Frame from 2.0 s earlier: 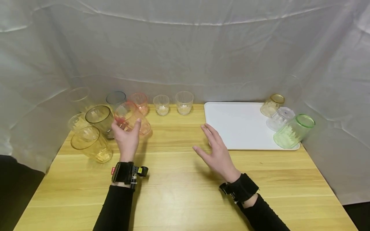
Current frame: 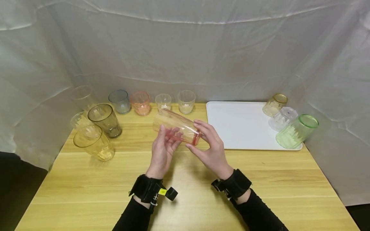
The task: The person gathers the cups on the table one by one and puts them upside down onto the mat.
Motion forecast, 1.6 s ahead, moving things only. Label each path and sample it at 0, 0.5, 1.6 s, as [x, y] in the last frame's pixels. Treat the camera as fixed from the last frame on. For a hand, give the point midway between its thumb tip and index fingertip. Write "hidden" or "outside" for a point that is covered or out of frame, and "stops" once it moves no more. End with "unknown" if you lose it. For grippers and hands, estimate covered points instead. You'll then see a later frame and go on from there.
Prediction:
tall pink cup: [177, 127] [194, 120] hidden
right hand: [192, 135] [206, 124] unknown

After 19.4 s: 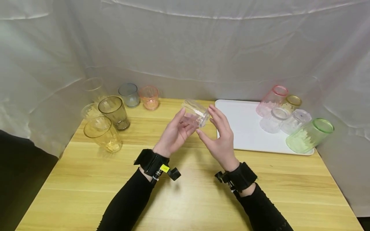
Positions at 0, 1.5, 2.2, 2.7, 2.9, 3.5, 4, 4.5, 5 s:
small clear cup: [195, 114] [213, 111] [260, 107] [281, 118] [280, 124] [274, 135] stops
left hand: [190, 108] [178, 123] [163, 125] [160, 130] [160, 133] [158, 137] [157, 138] [156, 138] [148, 133]
right hand: [205, 120] [222, 114] [271, 108] [283, 114] [283, 117] [280, 126] [279, 128] [279, 129] [268, 120]

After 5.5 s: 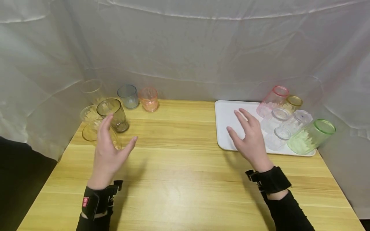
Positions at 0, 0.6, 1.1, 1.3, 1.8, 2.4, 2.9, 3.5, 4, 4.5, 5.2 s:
tall yellow cup: [99, 135] [99, 135] [102, 136] [102, 137] [102, 137] [112, 135] [136, 134] [169, 134] [182, 139] [181, 140] [209, 125]
left hand: [125, 126] [97, 127] [98, 131] [100, 132] [101, 132] [104, 131] [124, 129] [154, 130] [168, 134] stops
right hand: [233, 120] [209, 133] [210, 134] [210, 135] [210, 136] [208, 137] [205, 138] [200, 141] [193, 148] [194, 148] [218, 130]

